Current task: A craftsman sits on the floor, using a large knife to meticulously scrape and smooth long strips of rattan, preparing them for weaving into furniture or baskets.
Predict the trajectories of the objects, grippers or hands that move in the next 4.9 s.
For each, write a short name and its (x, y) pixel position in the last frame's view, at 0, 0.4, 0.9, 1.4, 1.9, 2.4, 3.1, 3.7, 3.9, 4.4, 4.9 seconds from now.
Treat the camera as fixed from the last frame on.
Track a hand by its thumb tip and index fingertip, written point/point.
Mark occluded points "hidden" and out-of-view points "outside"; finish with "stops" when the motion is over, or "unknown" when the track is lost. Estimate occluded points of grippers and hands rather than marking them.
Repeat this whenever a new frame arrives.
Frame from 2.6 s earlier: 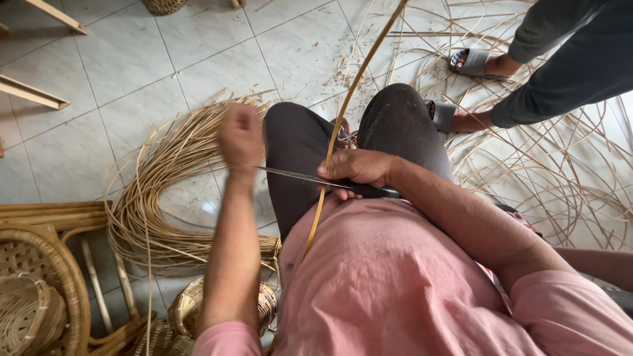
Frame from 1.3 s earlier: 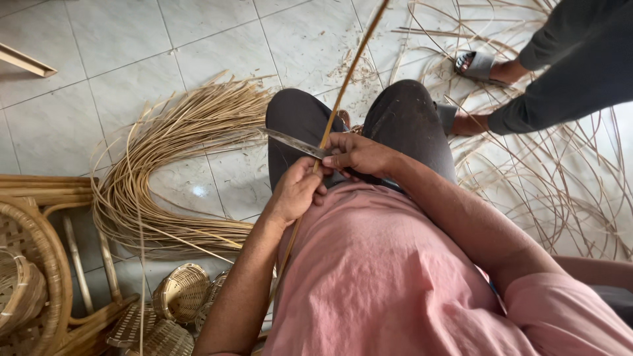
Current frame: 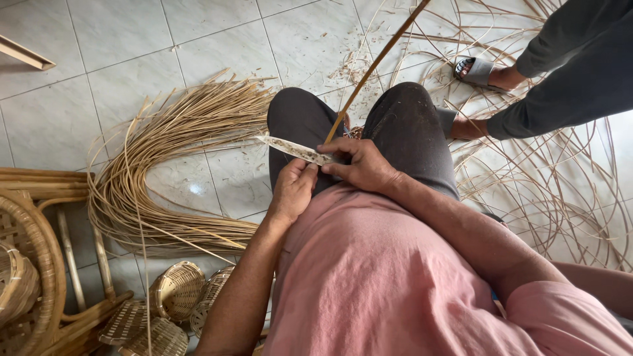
large knife with black handle: (321, 159) (321, 161) (330, 149) (359, 111) (345, 109) (337, 111) (324, 143) (365, 72) (350, 99) (373, 117) (377, 96)
long rattan strip: (330, 135) (341, 135) (323, 134) (339, 136) (338, 136) (339, 145) (327, 170) (344, 138) (338, 135) (344, 128) (338, 137)
left hand: (314, 164)/(317, 177) (321, 164)/(325, 173) (306, 172)/(311, 173) (313, 186)/(318, 188) (321, 182)/(317, 189) (326, 181)/(323, 183) (322, 136)/(320, 136) (329, 175)/(339, 179) (330, 170)/(335, 173) (323, 175)/(328, 183) (307, 211)/(310, 214)
right hand: (323, 168)/(318, 150) (330, 173)/(324, 154) (339, 159)/(330, 138) (351, 106)/(349, 108) (342, 112)/(346, 112) (334, 117)/(339, 117) (315, 150)/(317, 149) (359, 72)/(356, 76) (346, 101)/(342, 90) (359, 108)/(358, 118) (377, 97)/(373, 101)

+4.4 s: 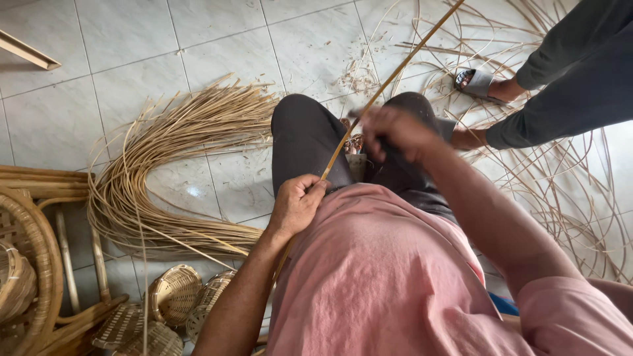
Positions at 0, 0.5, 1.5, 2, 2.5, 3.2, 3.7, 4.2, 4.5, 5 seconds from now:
large knife with black handle: (374, 129) (378, 108) (374, 114) (349, 150) (371, 121) (344, 152) (362, 132) (345, 158) (340, 165) (342, 144)
long rattan strip: (345, 138) (340, 146) (352, 142) (345, 153) (355, 147) (341, 144) (353, 148) (351, 146) (348, 150) (338, 150)
left hand: (324, 184)/(328, 192) (308, 219)/(310, 222) (317, 203)/(319, 215) (328, 171)/(336, 162) (325, 200)/(326, 196) (325, 163)/(333, 171) (331, 189)/(334, 197) (341, 159)/(341, 172) (339, 163)/(335, 183) (324, 171)/(321, 179)
right hand: (360, 119)/(359, 129) (378, 109)/(374, 112) (377, 118)/(372, 106) (351, 149)/(343, 137) (371, 123)/(369, 120) (354, 159)/(341, 147) (367, 140)/(363, 130) (349, 164)/(339, 151) (344, 172)/(330, 152) (350, 158)/(342, 143)

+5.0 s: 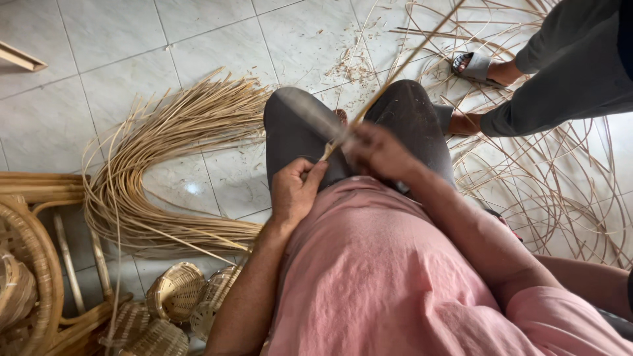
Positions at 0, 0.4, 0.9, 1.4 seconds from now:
large knife with black handle: (341, 135) (366, 114) (374, 113) (374, 126)
long rattan strip: (337, 141) (347, 146) (355, 146) (356, 157)
left hand: (323, 164)/(321, 172) (323, 183)/(331, 191) (346, 168)/(344, 167) (311, 111)/(305, 135)
right hand: (350, 149)/(340, 135) (351, 131)/(353, 119) (357, 133)/(362, 126) (358, 146)/(360, 137)

